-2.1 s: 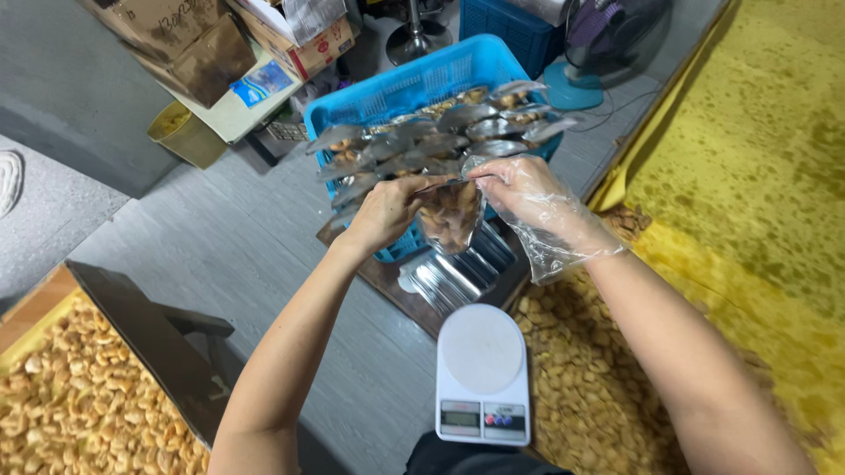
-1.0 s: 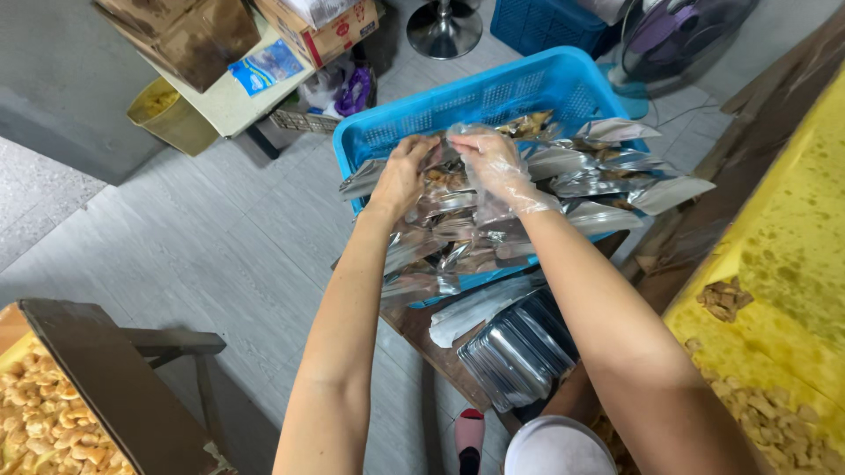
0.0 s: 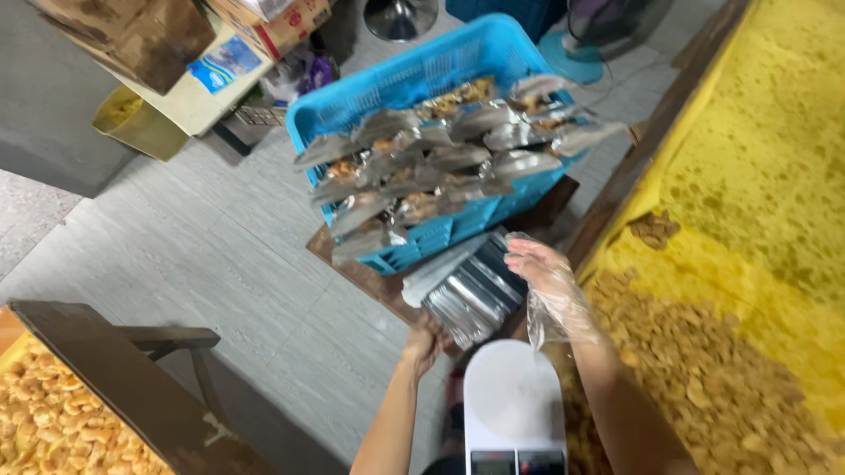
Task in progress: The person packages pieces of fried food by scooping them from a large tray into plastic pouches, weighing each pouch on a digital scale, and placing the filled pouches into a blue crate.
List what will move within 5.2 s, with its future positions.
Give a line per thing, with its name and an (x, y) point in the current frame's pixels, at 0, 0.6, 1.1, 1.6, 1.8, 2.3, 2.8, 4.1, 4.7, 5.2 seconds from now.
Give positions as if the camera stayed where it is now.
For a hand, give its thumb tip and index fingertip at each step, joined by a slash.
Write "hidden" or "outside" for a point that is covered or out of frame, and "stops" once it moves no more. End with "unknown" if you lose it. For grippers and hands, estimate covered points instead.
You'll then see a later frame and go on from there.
clear and silver plastic pouch: hidden (448, 337) (694, 390) (764, 472) (775, 470) outside outside outside outside (723, 431)
left hand: (441, 319)/(440, 305) (446, 337)/(445, 335) (719, 457)/(701, 449) outside/(732, 474) outside outside/(788, 453) outside/(764, 433) (676, 400)/(673, 395) outside (681, 442)/(724, 405)
right hand: (520, 259)/(512, 244) (617, 340)/(602, 325) outside/(734, 443) outside outside outside outside outside outside (821, 405)/(797, 368)

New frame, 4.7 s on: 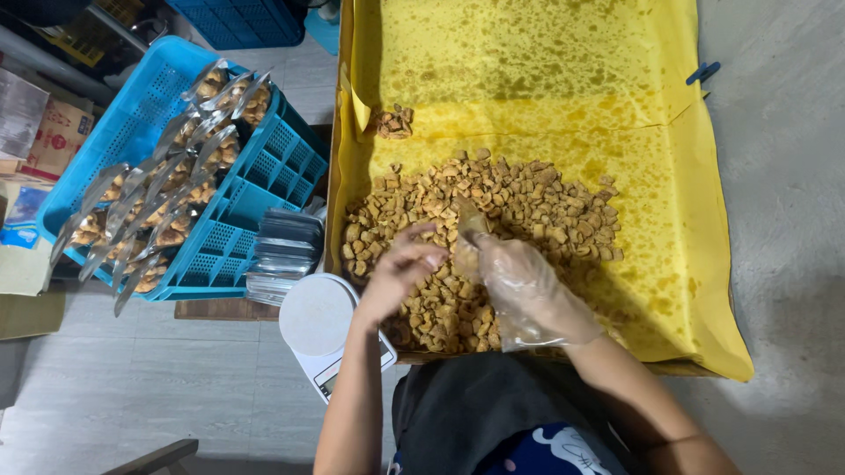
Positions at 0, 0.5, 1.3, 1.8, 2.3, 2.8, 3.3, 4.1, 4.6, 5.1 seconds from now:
clear and silver plastic pouch: (469, 237) (389, 236) (382, 233) (388, 258) (479, 243) (484, 234) (423, 230) (422, 262) (446, 257) (493, 244)
handful of fried pieces: hidden hidden hidden (448, 275) (512, 206) (488, 223) hidden hidden hidden hidden
handful of fried pieces: hidden hidden hidden hidden hidden hidden hidden hidden (491, 292) (538, 208)
left hand: (438, 261)/(443, 249) (369, 261)/(373, 218) (368, 252)/(363, 216) (376, 272)/(371, 232) (472, 263)/(466, 216) (492, 257)/(473, 212) (420, 246)/(398, 206) (416, 279)/(397, 240) (445, 275)/(429, 229) (497, 258)/(482, 206)
right hand: (474, 261)/(466, 245) (456, 177)/(450, 162) (462, 287)/(454, 249) (461, 288)/(453, 270) (534, 195)/(511, 188) (572, 173)/(529, 168) (476, 322)/(470, 278) (481, 309)/(471, 268) (516, 270)/(510, 259) (553, 202)/(536, 171)

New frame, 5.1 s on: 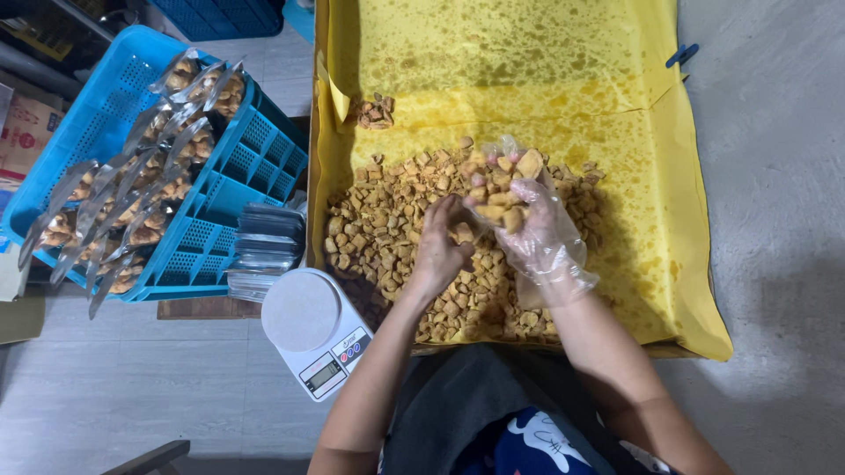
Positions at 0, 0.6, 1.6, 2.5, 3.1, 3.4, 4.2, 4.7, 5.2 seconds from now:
clear and silver plastic pouch: (465, 228) (468, 222) (433, 231) (432, 221) (454, 209) (469, 217) (437, 226) (467, 221) (465, 225)
handful of fried pieces: (500, 189) (485, 201) hidden hidden hidden hidden hidden hidden hidden
handful of fried pieces: hidden hidden hidden (509, 218) (458, 199) hidden hidden hidden hidden
handful of fried pieces: hidden hidden hidden hidden hidden hidden (521, 235) (499, 196) hidden
left hand: (469, 242)/(452, 191) (474, 248)/(456, 194) (431, 255)/(421, 200) (431, 247)/(422, 192) (460, 240)/(448, 189) (461, 233)/(457, 190) (422, 238)/(421, 197) (468, 241)/(460, 198) (447, 240)/(459, 203)
right hand: (514, 182)/(498, 152) (512, 153)/(495, 149) (545, 220)/(569, 191) (513, 216)/(510, 210) (469, 180)/(454, 173) (575, 159)/(569, 152) (521, 256)/(507, 221) (543, 158)/(503, 163) (537, 163)/(524, 149)

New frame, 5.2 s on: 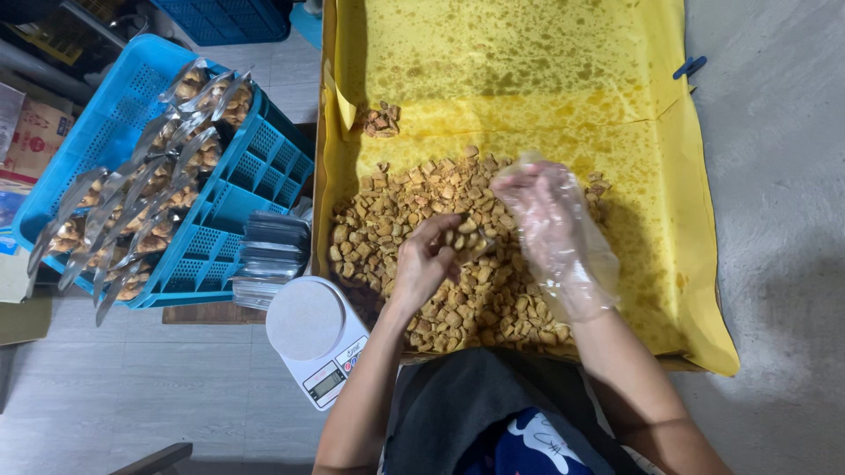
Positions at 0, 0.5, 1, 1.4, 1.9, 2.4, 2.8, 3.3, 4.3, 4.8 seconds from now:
clear and silver plastic pouch: (466, 243) (421, 259) (272, 324) (243, 349) (226, 352) (226, 352) (246, 308) (340, 191) (392, 198) (421, 187)
left hand: (447, 258)/(460, 221) (399, 271)/(411, 233) (245, 355)/(234, 311) (213, 369)/(195, 336) (158, 382)/(149, 367) (247, 381)/(177, 339) (222, 314)/(218, 314) (292, 167)/(278, 172) (364, 215)/(361, 189) (355, 181)/(328, 103)
right hand: (537, 185)/(523, 170) (521, 207)/(520, 195) (462, 233)/(464, 223) (426, 259)/(439, 242) (430, 260)/(432, 250) (424, 267)/(436, 249) (430, 278)/(430, 268) (439, 224)/(409, 218) (456, 227)/(431, 210) (479, 213)/(440, 205)

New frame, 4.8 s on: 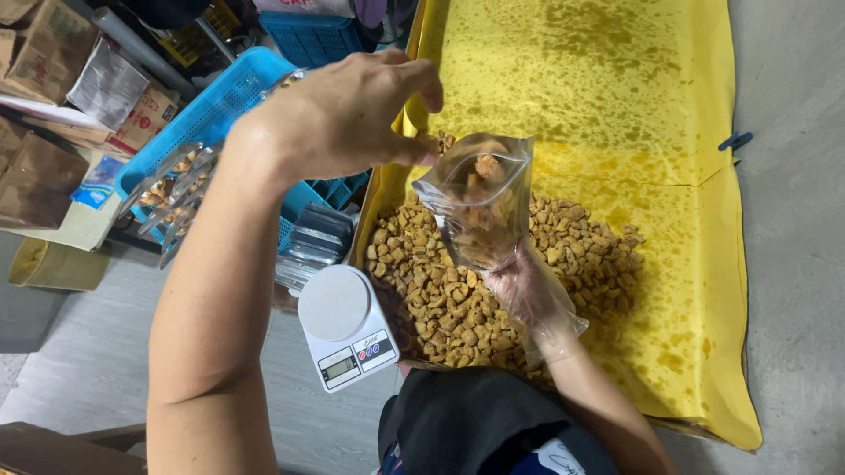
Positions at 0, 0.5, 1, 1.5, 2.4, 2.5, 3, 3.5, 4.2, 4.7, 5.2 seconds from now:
clear and silver plastic pouch: (478, 201) (471, 203) (460, 315) (443, 326) (431, 327) (427, 327) (356, 251) (149, 89) (211, 130) (202, 133) (202, 133)
left hand: (442, 168)/(432, 106) (470, 144)/(466, 158) (464, 254)/(443, 247) (442, 262)/(445, 253) (377, 286)/(355, 288) (370, 276)/(370, 252) (330, 232)/(337, 213) (134, 89)/(127, 61) (204, 140)/(201, 120) (239, 249)/(244, 267) (304, 285)/(310, 284)
right hand: (527, 231)/(491, 221) (501, 257)/(468, 244) (482, 257)/(464, 246) (471, 243)/(450, 248) (435, 262)/(432, 265) (430, 261)/(429, 269) (353, 206)/(345, 200) (158, 58)/(150, 54) (225, 121)/(215, 120) (275, 141)/(268, 128) (317, 219)/(314, 212)

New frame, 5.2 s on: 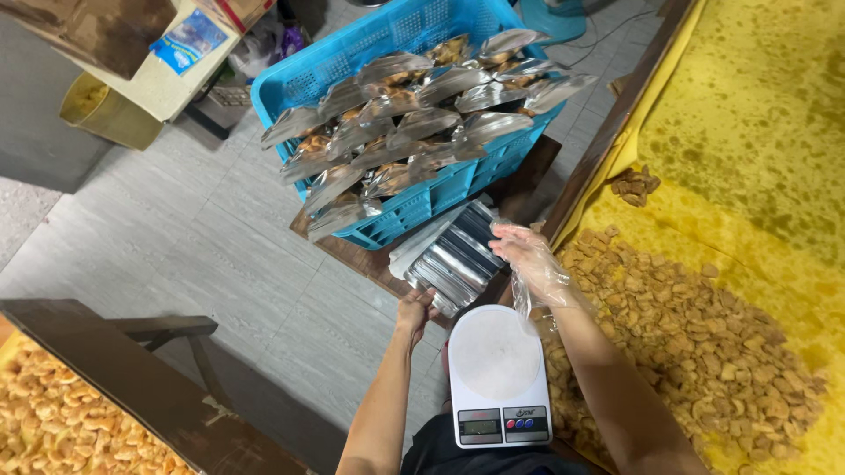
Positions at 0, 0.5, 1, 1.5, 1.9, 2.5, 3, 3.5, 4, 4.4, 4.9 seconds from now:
clear and silver plastic pouch: hidden (432, 317) (637, 326) (756, 397) (759, 389) (734, 370) (739, 362) (774, 389) (776, 400) (740, 393) (726, 394)
left hand: (434, 287)/(438, 285) (432, 324)/(426, 316) (668, 380)/(653, 383) (709, 407)/(698, 404) (717, 410)/(700, 402) (688, 385)/(692, 382) (677, 392)/(716, 354) (691, 408)/(710, 348) (664, 347)/(649, 315) (646, 333)/(641, 327) (664, 338)/(649, 306)
right hand: (502, 242)/(495, 227) (571, 296)/(561, 282) (715, 408)/(689, 378) (777, 437)/(735, 414) (778, 437)/(732, 410) (726, 410)/(705, 413) (772, 393)/(743, 403) (761, 401)/(755, 390) outside outside/(844, 431) outside/(836, 454)

